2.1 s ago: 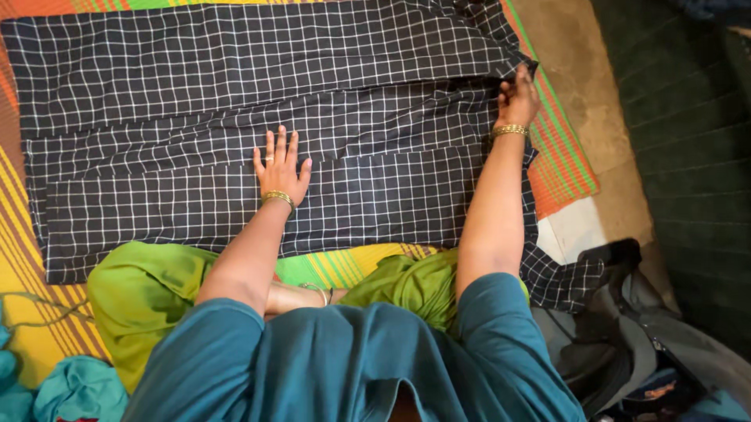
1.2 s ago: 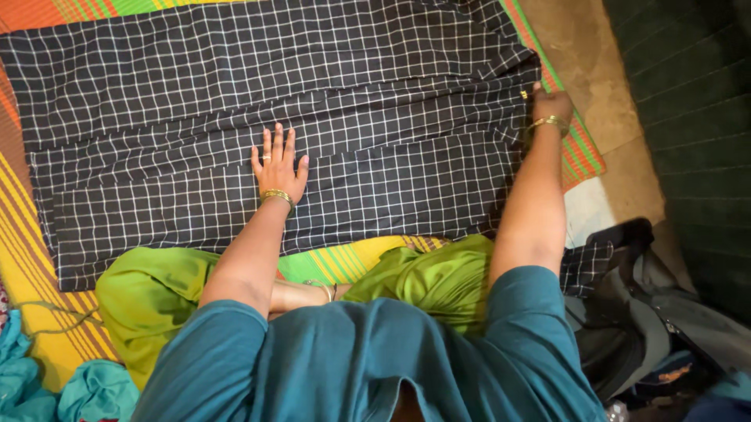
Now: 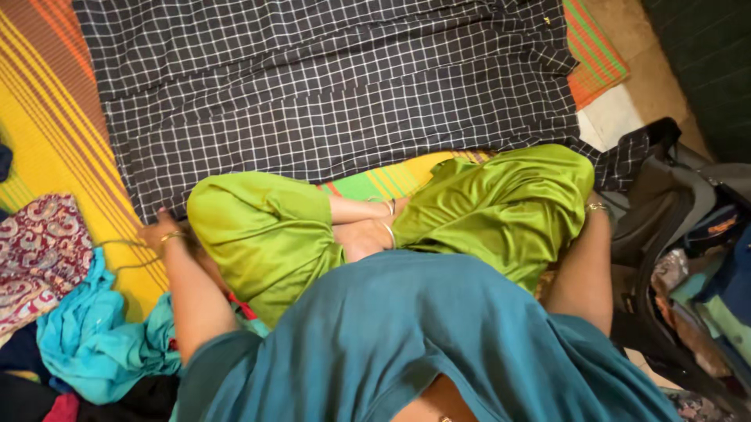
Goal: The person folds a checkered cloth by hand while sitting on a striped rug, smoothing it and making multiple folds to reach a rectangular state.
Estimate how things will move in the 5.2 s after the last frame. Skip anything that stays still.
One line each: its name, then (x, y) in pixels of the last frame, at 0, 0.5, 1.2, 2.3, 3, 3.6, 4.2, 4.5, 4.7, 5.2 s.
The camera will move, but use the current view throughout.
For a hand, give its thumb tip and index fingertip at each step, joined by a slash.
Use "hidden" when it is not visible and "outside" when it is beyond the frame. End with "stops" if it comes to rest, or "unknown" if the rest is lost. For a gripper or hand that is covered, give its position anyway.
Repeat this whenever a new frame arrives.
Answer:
black and white checkered garment: (340, 76) (333, 95) (309, 105) (330, 74) (328, 73) (331, 69) (327, 60) (323, 50) (299, 44) (311, 26)
left hand: (143, 208)/(150, 212) (151, 194)/(153, 199) (71, 226)/(62, 230) (103, 123)/(85, 123) (205, 78)/(178, 61) (159, 106)/(114, 104) (175, 152)/(168, 139) (132, 150)/(123, 142) (46, 85)/(38, 89) (160, 52)/(112, 32)
right hand: (564, 168)/(555, 171) (597, 146)/(575, 148) (728, 93)/(704, 103) (682, 42)/(664, 52) (667, 41)/(654, 49) (677, 55)/(671, 59) (702, 56)/(690, 65) (712, 22)/(718, 19) outside outside

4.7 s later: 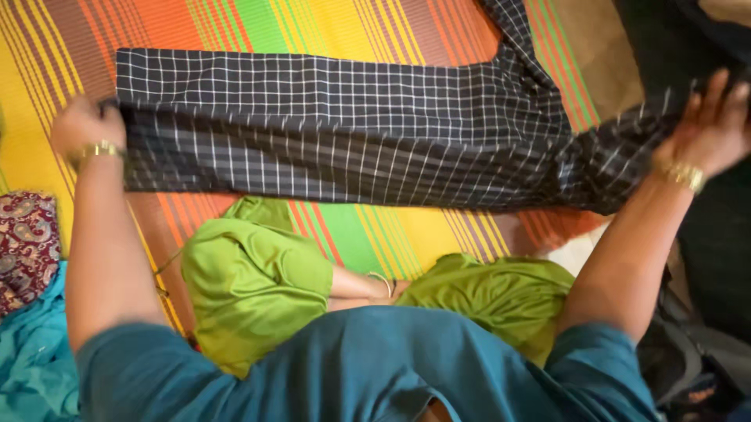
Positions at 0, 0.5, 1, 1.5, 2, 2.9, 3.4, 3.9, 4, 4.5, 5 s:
black and white checkered garment: (364, 138) (370, 109) (359, 106) (375, 129) (379, 169) (388, 163) (392, 151) (391, 159) (391, 156) (387, 149) (381, 147)
left hand: (106, 117)/(96, 118) (222, 101)/(183, 77) (188, 135)/(188, 147) (206, 149)/(209, 146) (210, 176)/(184, 184) (436, 151)/(431, 124) (438, 144)/(433, 116) (440, 142)/(435, 115) (440, 142)/(435, 115) (436, 137)/(433, 110) (436, 134)/(432, 106)
right hand: (736, 93)/outside (561, 85)/(563, 83) (542, 163)/(543, 171) (548, 171)/(544, 172) (564, 217)/(579, 216) (588, 89)/(583, 91) (682, 44)/(670, 61) (569, 71)/(569, 69) (528, 76)/(534, 66) (629, 61)/(653, 65) (585, 85)/(595, 95)

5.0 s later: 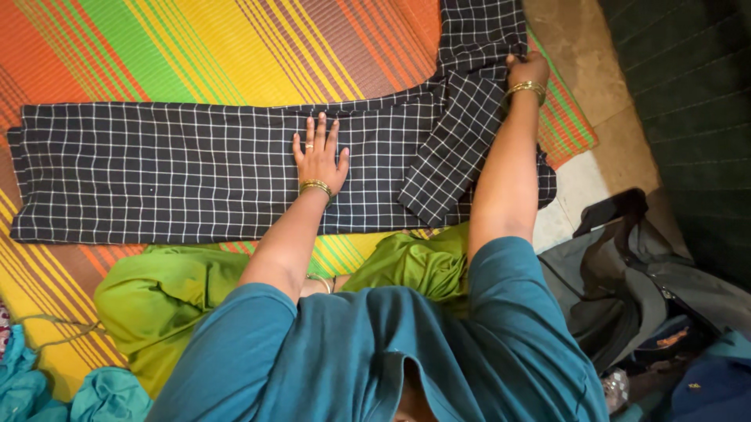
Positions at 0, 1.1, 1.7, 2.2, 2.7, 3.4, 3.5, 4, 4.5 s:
black and white checkered garment: (296, 171) (308, 172) (302, 187) (297, 193) (301, 180) (309, 171) (311, 171) (311, 167) (325, 163)
left hand: (345, 151)/(334, 121) (335, 178)/(320, 145) (265, 179)/(238, 161) unknown
right hand: (507, 58)/(521, 66) (463, 168)/(484, 189) (596, 90)/(586, 86) outside (572, 67)/(570, 63) (554, 152)/(568, 149) (559, 162)/(566, 162) (542, 82)/(544, 76) (513, 54)/(529, 77)

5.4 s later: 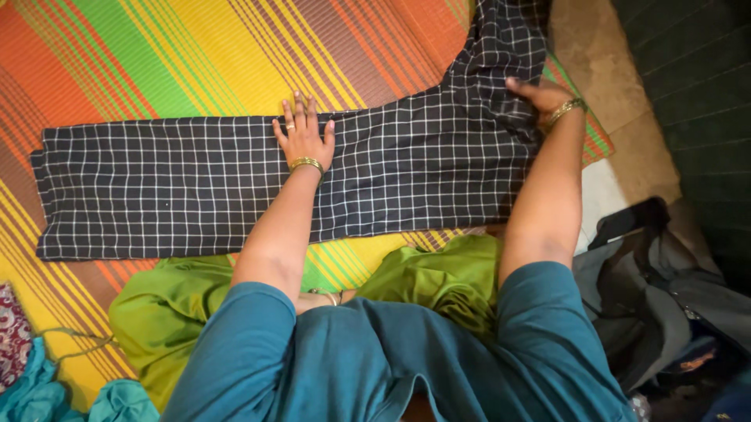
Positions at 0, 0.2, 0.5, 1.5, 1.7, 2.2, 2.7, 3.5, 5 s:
left hand: (330, 123)/(309, 97) (331, 123)/(310, 97) (330, 125)/(309, 97) (335, 137)/(308, 105) (311, 157)/(293, 124) (199, 215)/(165, 197) (191, 210)/(156, 195) (123, 198)/(79, 198) (58, 215)/(53, 213)
right hand: (508, 82)/(514, 78) (515, 95)/(538, 92) (534, 65)/(545, 66) (457, 89)/(460, 71) (366, 153)/(368, 131) (351, 206)/(361, 174) (368, 192)/(389, 166) (316, 233)/(312, 200) (316, 229)/(311, 197)

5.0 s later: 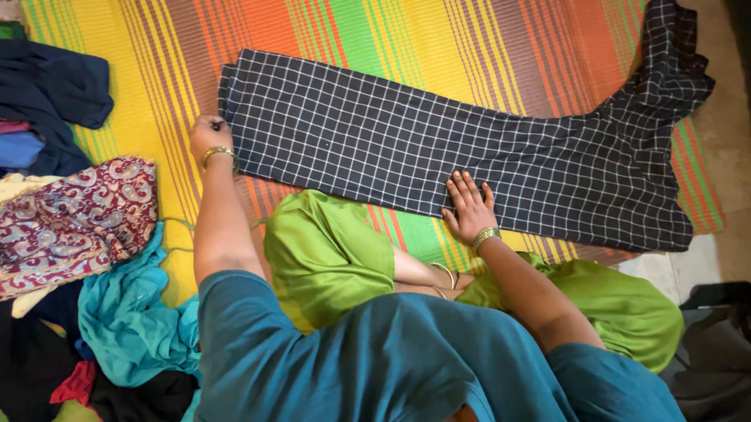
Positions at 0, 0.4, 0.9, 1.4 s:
left hand: (222, 124)/(219, 122) (228, 119)/(220, 111) (202, 121)/(197, 128) (232, 99)/(214, 79)

